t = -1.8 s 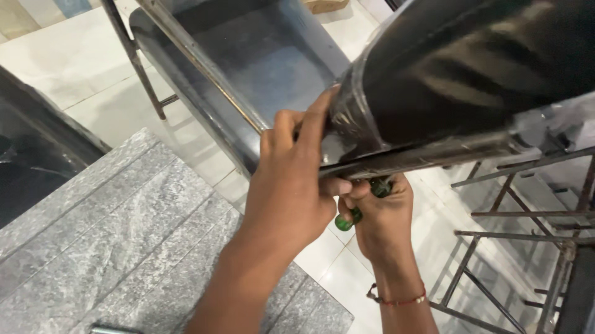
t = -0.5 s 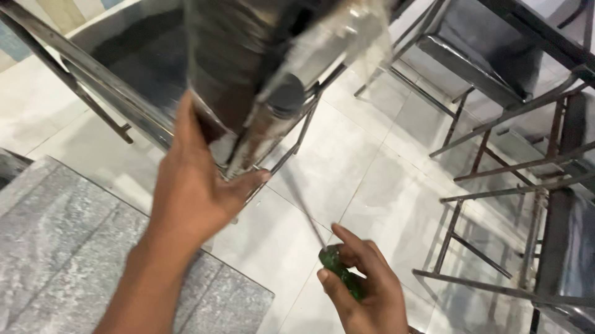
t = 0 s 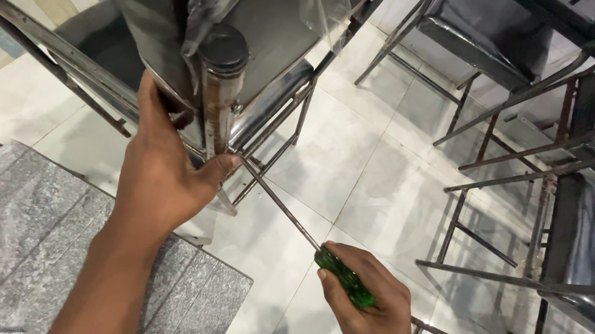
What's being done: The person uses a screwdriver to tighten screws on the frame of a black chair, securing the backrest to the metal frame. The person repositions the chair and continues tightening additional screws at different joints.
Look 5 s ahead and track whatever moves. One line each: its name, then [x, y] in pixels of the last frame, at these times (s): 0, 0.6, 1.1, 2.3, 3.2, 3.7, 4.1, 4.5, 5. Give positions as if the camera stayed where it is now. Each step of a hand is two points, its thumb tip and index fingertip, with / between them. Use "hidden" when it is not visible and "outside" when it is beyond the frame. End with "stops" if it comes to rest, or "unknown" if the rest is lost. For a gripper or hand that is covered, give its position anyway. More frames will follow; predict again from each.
green-handled screwdriver: [314, 245] [316, 232] [321, 216] [307, 228] [305, 230] [316, 220] [309, 224] [310, 238] [305, 228]
left hand: [244, 160]/[157, 58] [245, 162]/[160, 58] [218, 162]/[159, 77] [216, 160]/[151, 69] [219, 157]/[156, 70] [227, 158]/[165, 73] [226, 163]/[165, 83] [229, 164]/[178, 90] [228, 163]/[171, 86]
right hand: [322, 270]/[330, 244] [334, 255]/[330, 227] [334, 242]/[341, 214] [320, 253]/[337, 243] [330, 242]/[329, 244] [337, 234]/[330, 239] [321, 249]/[333, 240] [334, 238]/[322, 277] [327, 250]/[319, 249]

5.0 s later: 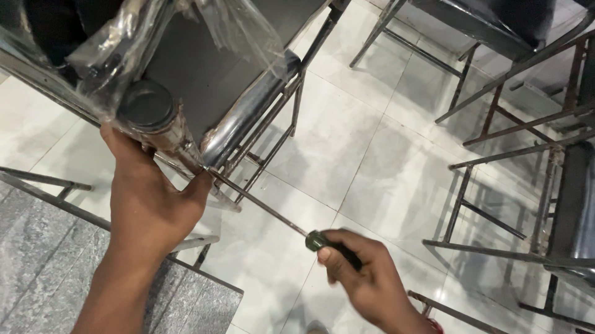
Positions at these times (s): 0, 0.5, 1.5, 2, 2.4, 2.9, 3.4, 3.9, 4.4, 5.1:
green-handled screwdriver: [299, 230] [302, 228] [304, 219] [314, 215] [306, 229] [302, 221] [308, 231] [314, 212] [301, 226] [284, 239]
left hand: [210, 174]/[136, 105] [208, 175]/[126, 97] [211, 174]/[133, 103] [212, 176]/[142, 108] [209, 172]/[139, 106] [207, 169]/[136, 104] [211, 176]/[128, 102] [220, 173]/[125, 93] [222, 177]/[136, 97] [209, 176]/[127, 96]
right hand: [322, 252]/[315, 249] [320, 253]/[326, 237] [329, 210]/[325, 236] [332, 236]/[338, 214] [335, 227]/[313, 238] [325, 239]/[324, 215] [335, 247]/[314, 248] [341, 223]/[342, 208] [317, 248]/[334, 237] [299, 280]/[305, 257]

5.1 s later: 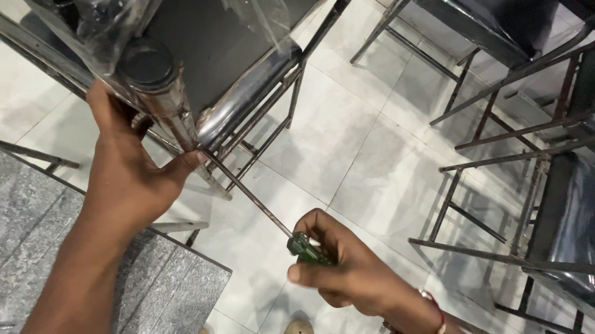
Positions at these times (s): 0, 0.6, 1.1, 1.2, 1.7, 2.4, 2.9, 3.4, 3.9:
green-handled screwdriver: [279, 225] [299, 229] [296, 200] [295, 199] [287, 218] [282, 213] [291, 232] [276, 226] [288, 224]
left hand: [207, 157]/[128, 66] [211, 161]/[150, 87] [209, 157]/[135, 71] [210, 156]/[137, 67] [209, 159]/[136, 77] [211, 163]/[131, 65] [207, 164]/[139, 74] stops
right hand: [292, 267]/[300, 245] [319, 226]/[298, 252] [316, 228]/[321, 199] [314, 220]/[321, 196] [310, 219]/[292, 233] [293, 234]/[294, 216] [308, 225]/[285, 253] [281, 247]/[282, 225] [308, 221]/[284, 236]

